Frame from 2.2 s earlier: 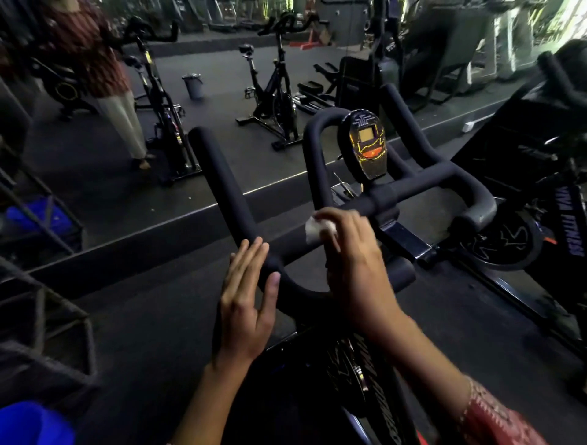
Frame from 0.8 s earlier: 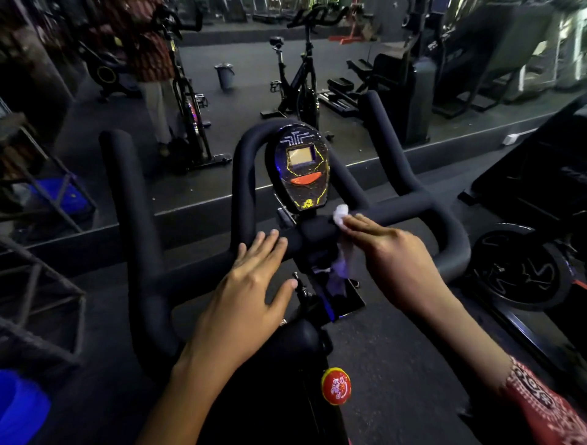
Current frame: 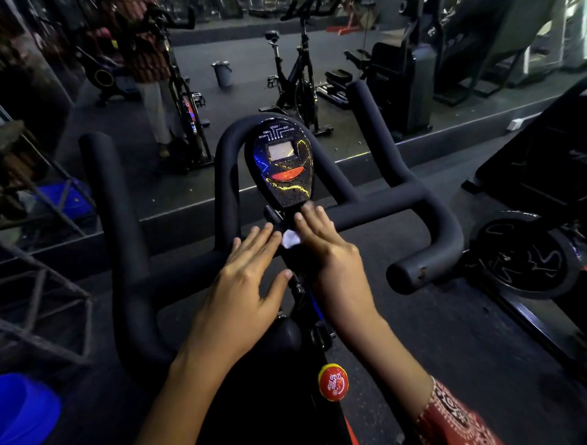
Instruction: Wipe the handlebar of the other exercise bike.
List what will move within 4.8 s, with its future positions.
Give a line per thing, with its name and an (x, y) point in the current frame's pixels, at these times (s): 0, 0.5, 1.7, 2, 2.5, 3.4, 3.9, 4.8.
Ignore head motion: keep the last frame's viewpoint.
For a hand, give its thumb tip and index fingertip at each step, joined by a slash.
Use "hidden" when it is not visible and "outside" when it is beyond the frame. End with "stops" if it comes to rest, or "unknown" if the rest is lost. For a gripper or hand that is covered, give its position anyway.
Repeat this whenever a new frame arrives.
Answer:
white cleaning wipe: (291, 239) (303, 297) (384, 271) (406, 253) (394, 276) (435, 236) (438, 236) (435, 152)
left hand: (289, 268)/(277, 231) (289, 269)/(278, 238) (398, 288)/(388, 259) (406, 284)/(398, 267) (406, 279)/(419, 273) (421, 279)/(418, 257) (440, 271)/(435, 249) (406, 205)/(397, 185)
right hand: (299, 268)/(297, 228) (309, 325)/(304, 295) (402, 272)/(389, 258) (426, 258)/(404, 247) (414, 280)/(406, 249) (449, 237)/(425, 233) (451, 241)/(426, 229) (433, 164)/(423, 159)

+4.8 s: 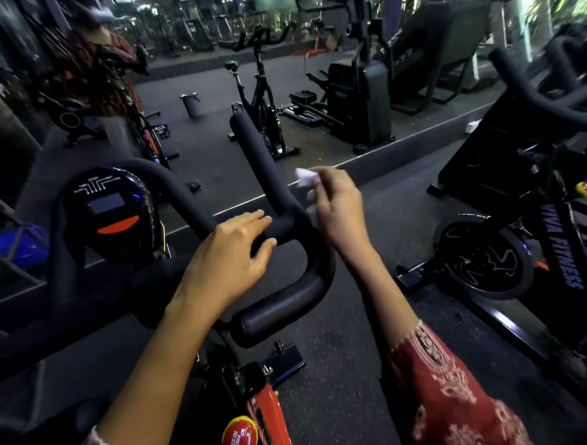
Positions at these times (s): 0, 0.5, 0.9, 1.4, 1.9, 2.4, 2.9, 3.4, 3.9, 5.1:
white cleaning wipe: (307, 179) (292, 226) (319, 249) (302, 232) (237, 112) (232, 104) (227, 94) (253, 138) (254, 164) (283, 218)
left hand: (272, 240)/(267, 218) (277, 243)/(278, 218) (276, 245)/(278, 219) (267, 200)/(264, 191) (199, 117)/(240, 127) (210, 123)/(246, 133) (206, 123)/(241, 132) (209, 127)/(242, 136) (213, 131)/(242, 143) (276, 209)/(271, 199)
right hand: (305, 192)/(301, 187) (298, 224)/(299, 197) (321, 251)/(318, 234) (315, 222)/(301, 213) (229, 141)/(235, 130) (242, 132)/(235, 111) (239, 127)/(236, 104) (264, 140)/(249, 118) (270, 168)/(247, 145) (301, 229)/(288, 204)

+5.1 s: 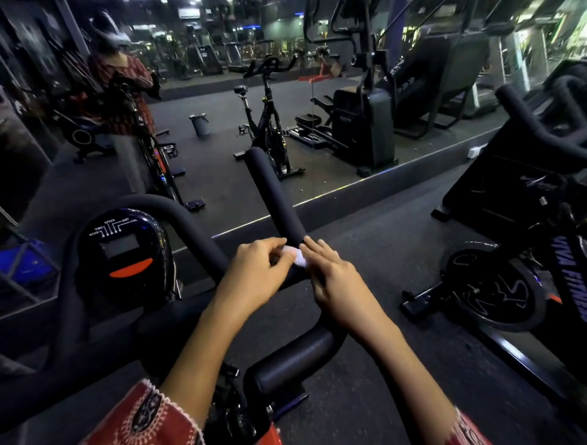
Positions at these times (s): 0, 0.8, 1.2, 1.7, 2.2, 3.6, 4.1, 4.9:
white cleaning wipe: (295, 256) (290, 237) (246, 261) (262, 281) (269, 272) (106, 331) (157, 339) (167, 377)
left hand: (289, 248)/(284, 236) (228, 325)/(228, 285) (201, 340)/(219, 289) (198, 339)/(217, 292) (210, 306)/(221, 262) (26, 435)/(22, 387) (102, 394)/(118, 336) (103, 383)/(118, 333)
right hand: (314, 268)/(300, 241) (282, 250)/(278, 231) (250, 290)/(234, 247) (282, 288)/(264, 257) (264, 276)/(264, 264) (141, 367)/(109, 341) (157, 393)/(138, 383) (161, 436)/(164, 402)

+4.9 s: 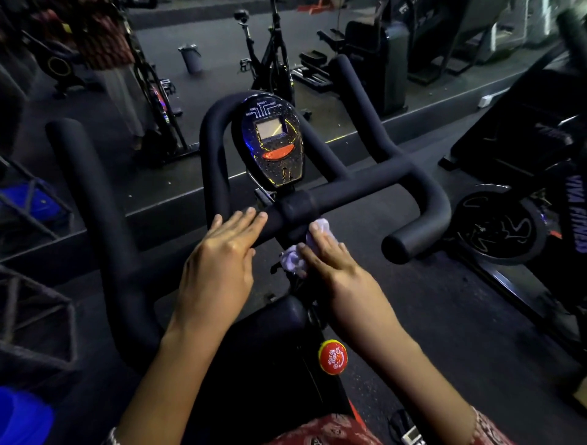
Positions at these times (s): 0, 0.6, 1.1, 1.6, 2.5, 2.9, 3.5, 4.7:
white cleaning wipe: (305, 250) (269, 119) (290, 151) (293, 140) (291, 135) (294, 142) (306, 139) (311, 171)
left hand: (244, 258)/(256, 216) (241, 157)/(222, 115) (242, 155)/(223, 115) (237, 156)/(223, 115) (240, 157)/(221, 116) (241, 160)/(221, 117) (242, 157)/(223, 117) (214, 166)/(201, 135)
right hand: (311, 290)/(303, 269) (263, 163)/(263, 121) (285, 178)/(278, 139) (276, 170)/(269, 125) (257, 164)/(259, 154) (262, 177)/(261, 126) (273, 145)/(286, 103) (275, 191)/(280, 146)

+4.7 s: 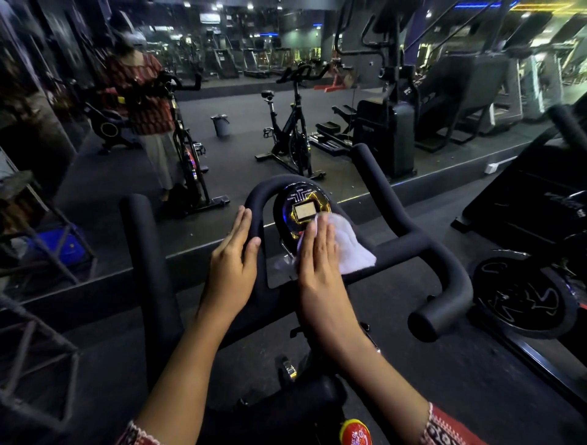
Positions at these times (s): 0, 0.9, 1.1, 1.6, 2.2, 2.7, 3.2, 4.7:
white cleaning wipe: (339, 246) (298, 225) (305, 213) (304, 231) (317, 238) (295, 193) (263, 183) (288, 175)
left hand: (253, 237)/(244, 210) (255, 238)/(246, 210) (254, 239)/(245, 210) (254, 239)/(245, 210) (254, 239)/(245, 211) (254, 233)/(247, 203) (257, 185)/(247, 164) (259, 218)/(258, 182)
right hand: (307, 262)/(313, 223) (288, 248)/(281, 223) (299, 239)/(304, 199) (307, 265)/(300, 223) (302, 274)/(284, 240) (295, 223)/(277, 209) (277, 181)/(262, 174) (325, 216)/(304, 181)

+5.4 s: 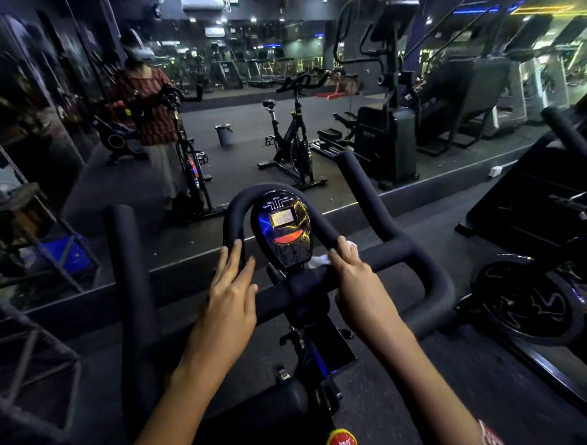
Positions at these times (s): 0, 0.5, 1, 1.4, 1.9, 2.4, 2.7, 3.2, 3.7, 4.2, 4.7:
white cleaning wipe: (328, 257) (292, 282) (224, 318) (219, 310) (241, 276) (215, 299) (211, 277) (240, 226) (259, 194) (294, 191) (310, 200)
left hand: (250, 284)/(250, 259) (239, 309)/(233, 273) (199, 336)/(191, 316) (205, 332)/(192, 311) (205, 330)/(189, 300) (206, 328)/(193, 294) (206, 305)/(193, 280) (227, 249)/(222, 231) (245, 206)/(239, 189) (249, 198)/(244, 183) (245, 206)/(239, 184)
right hand: (343, 277)/(329, 240) (302, 337)/(273, 306) (253, 329)/(219, 315) (210, 290)/(231, 284) (237, 256)/(226, 256) (228, 293)/(231, 290) (220, 280)/(208, 264) (241, 219)/(240, 220) (249, 200)/(242, 195) (276, 185)/(270, 174) (288, 187)/(290, 182)

